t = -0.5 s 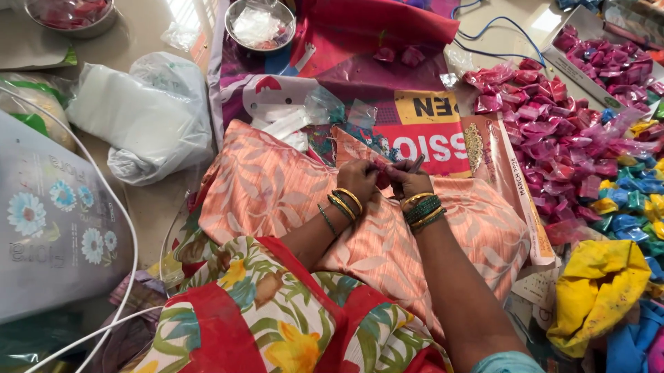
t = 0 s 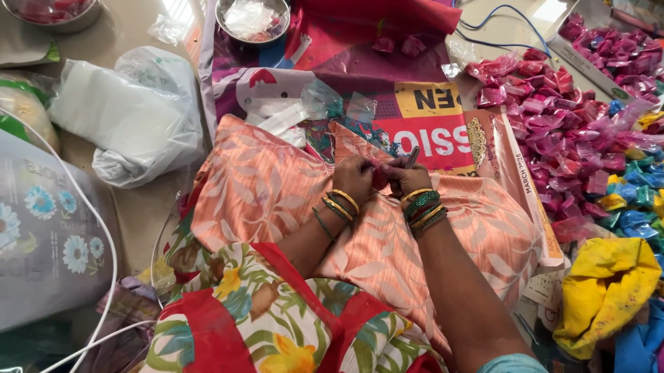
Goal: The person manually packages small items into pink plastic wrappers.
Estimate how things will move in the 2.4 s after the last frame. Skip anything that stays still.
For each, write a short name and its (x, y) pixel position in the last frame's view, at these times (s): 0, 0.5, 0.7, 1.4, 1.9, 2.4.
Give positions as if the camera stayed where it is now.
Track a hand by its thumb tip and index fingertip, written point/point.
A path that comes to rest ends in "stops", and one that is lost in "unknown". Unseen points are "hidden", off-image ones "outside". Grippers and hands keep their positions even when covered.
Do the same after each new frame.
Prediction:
left hand: (365, 175)/(362, 171) (366, 173)/(361, 170) (365, 170)/(360, 169) (365, 165)/(363, 163) stops
right hand: (385, 166)/(388, 167) (373, 172)/(377, 169) (372, 172)/(376, 171) (376, 165)/(378, 165) (380, 159)/(383, 160) (377, 163)/(378, 165)

